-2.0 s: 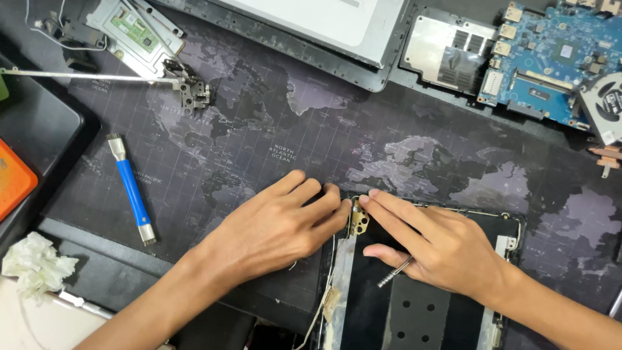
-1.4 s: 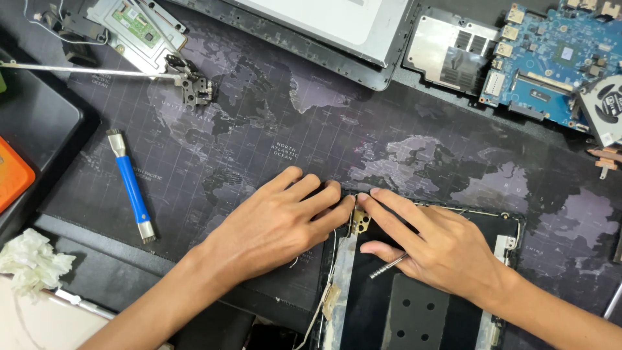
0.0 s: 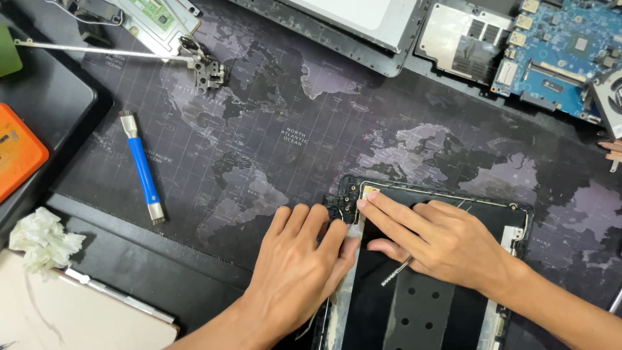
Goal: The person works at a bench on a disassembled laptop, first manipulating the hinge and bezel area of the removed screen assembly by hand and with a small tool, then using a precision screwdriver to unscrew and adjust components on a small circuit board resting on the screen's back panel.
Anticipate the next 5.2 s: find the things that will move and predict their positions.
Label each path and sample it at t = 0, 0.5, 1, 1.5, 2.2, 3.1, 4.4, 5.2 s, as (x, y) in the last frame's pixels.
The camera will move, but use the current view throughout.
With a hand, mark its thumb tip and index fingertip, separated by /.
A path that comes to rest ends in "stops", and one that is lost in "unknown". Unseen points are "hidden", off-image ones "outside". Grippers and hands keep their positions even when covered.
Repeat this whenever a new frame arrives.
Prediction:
beige display cable: hidden hidden hidden hidden hidden (332, 286) (332, 285) (346, 317)
thin white antenna wire: (341, 216) (342, 221) (340, 215) (336, 212) (336, 214) (342, 243) (341, 231) (341, 231)
left hand: (354, 244)/(335, 238) (345, 235)/(333, 237) (350, 245)/(350, 219) (348, 251)/(348, 226) (345, 253)/(349, 222) (330, 245)/(337, 224) (328, 273)/(332, 267) outside
right hand: (373, 250)/(365, 202) (372, 251)/(364, 204) (374, 249)/(364, 204) (375, 252)/(365, 214) (373, 253)/(366, 211) (371, 256)/(363, 219) stops

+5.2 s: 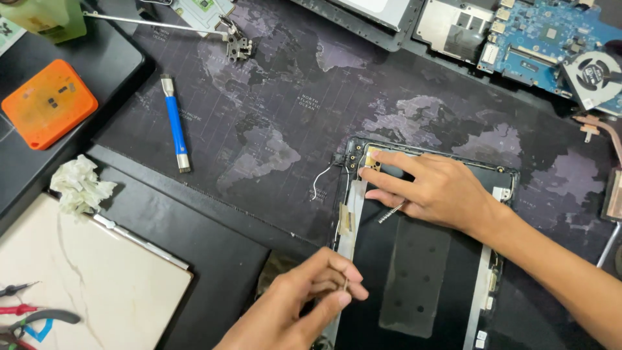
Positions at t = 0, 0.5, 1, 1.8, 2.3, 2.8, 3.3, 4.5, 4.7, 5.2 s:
black laptop screen back cover: (416, 272) (411, 278) (362, 245) (365, 229) stops
precision screwdriver: (396, 209) (399, 220) (481, 238) (483, 251) (484, 252) (476, 249) (473, 247) (479, 249) (471, 244) (481, 246)
beige display cable: (345, 262) (381, 285) (381, 285) (312, 209) (320, 209) (317, 208) (318, 208) (323, 204) (321, 203) (335, 202)
thin white antenna wire: (342, 209) (342, 209) (342, 209) (366, 157) (413, 147) stops
left hand: (347, 296)/(354, 281) (327, 311)/(325, 256) (327, 156)/(352, 145) (442, 195)/(445, 183) (449, 191)/(456, 177) (460, 185)/(457, 179) (460, 188)/(459, 184) (458, 185)/(456, 183) (455, 185)/(454, 183) (462, 185)/(459, 183)
right hand: (372, 202)/(365, 176) (379, 208)/(374, 181) (476, 206)/(482, 187) (470, 218)/(485, 194) (467, 220)/(482, 191) (461, 221)/(477, 188) (461, 222)/(473, 189) (459, 219)/(473, 190) (460, 218)/(471, 188) (461, 215)/(478, 191)

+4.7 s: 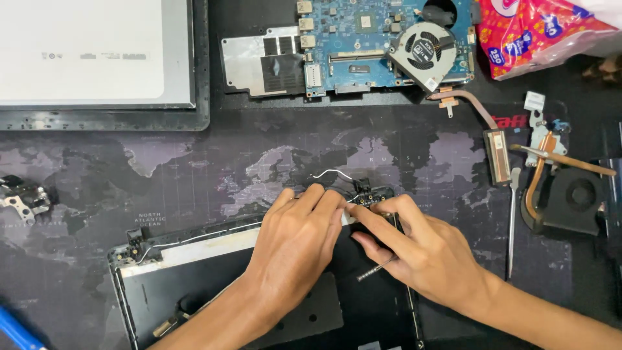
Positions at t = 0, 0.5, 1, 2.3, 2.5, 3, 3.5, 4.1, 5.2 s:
precision screwdriver: (377, 268) (387, 264) (386, 265) (370, 262) (371, 262) (349, 267) (337, 281) (329, 279) (322, 277)
beige display cable: (225, 289) (239, 281) (230, 242) (277, 230) (276, 222) (260, 239) (262, 232) (276, 224) (288, 224)
left hand: (337, 213)/(335, 212) (341, 214)/(338, 212) (330, 226)/(323, 217) (274, 263)/(297, 216) (270, 255)/(291, 212) (268, 275)/(280, 230) (253, 274)/(256, 232) (245, 263)/(246, 224) (260, 252)/(259, 232)
right hand: (361, 240)/(353, 209) (361, 235)/(361, 209) (362, 237)/(360, 210) (365, 241)/(340, 216) (366, 244)/(340, 217) (344, 242)/(332, 221) (327, 250)/(315, 223) (342, 254)/(297, 225) (338, 252)/(292, 227)

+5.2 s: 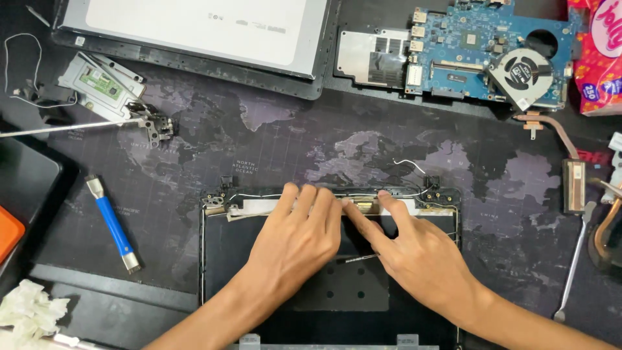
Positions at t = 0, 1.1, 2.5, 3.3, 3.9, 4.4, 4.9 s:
precision screwdriver: (368, 257) (363, 261) (328, 256) (326, 260) (310, 249) (309, 252) (304, 248)
beige display cable: (344, 204) (312, 197) (293, 198) (290, 198) (270, 198) stops
left hand: (320, 218)/(324, 200) (283, 218)/(291, 199) (271, 217)/(270, 212) (258, 225)/(265, 199) (227, 204)/(239, 190) (219, 220)/(232, 202) (235, 221)/(245, 206)
right hand: (386, 239)/(352, 203) (387, 238)/(340, 195) (338, 244)/(309, 205) (343, 246)/(302, 203) (310, 235)/(291, 202) (309, 235)/(286, 204) (310, 238)/(283, 205)

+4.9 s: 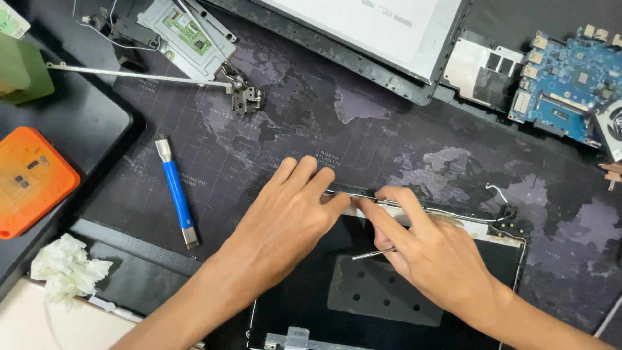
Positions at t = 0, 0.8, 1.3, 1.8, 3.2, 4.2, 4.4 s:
precision screwdriver: (379, 253) (368, 252) (363, 256) (359, 249) (346, 160) (344, 150) (343, 153)
beige display cable: (357, 198) (351, 196) (350, 196) (351, 193) (380, 200) stops
left hand: (321, 214)/(334, 200) (305, 208)/(297, 181) (293, 189)/(295, 175) (314, 191)/(320, 167) (298, 196)/(300, 188) (307, 227)/(306, 192) (307, 226)/(304, 190)
right hand: (383, 242)/(364, 204) (376, 243)/(338, 199) (376, 240)/(337, 197) (368, 238)/(338, 194) (318, 174)/(315, 156) (316, 173)/(315, 157) (317, 176)/(317, 161)

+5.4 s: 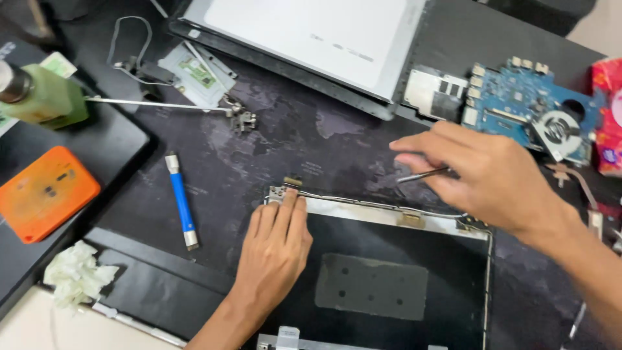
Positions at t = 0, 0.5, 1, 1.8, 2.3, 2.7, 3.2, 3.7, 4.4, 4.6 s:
precision screwdriver: (428, 174) (589, 287) (517, 300) (497, 294) (484, 293) stops
thin white antenna wire: (394, 206) (394, 206) (460, 197) (450, 220) (455, 230) stops
left hand: (301, 225)/(297, 197) (382, 248)/(379, 220) (454, 223)/(481, 208) (477, 229)/(487, 221) (476, 219)/(488, 212) (477, 223)/(486, 218) (488, 216)/(489, 209) (488, 218)/(488, 210) (481, 216)/(474, 212) (478, 215)/(474, 210)
right hand: (405, 169)/(400, 148) (542, 254)/(546, 244) (493, 266)/(499, 245) (478, 264)/(487, 237) (472, 266)/(482, 235) (474, 264)/(483, 235) (472, 266)/(487, 232) stops

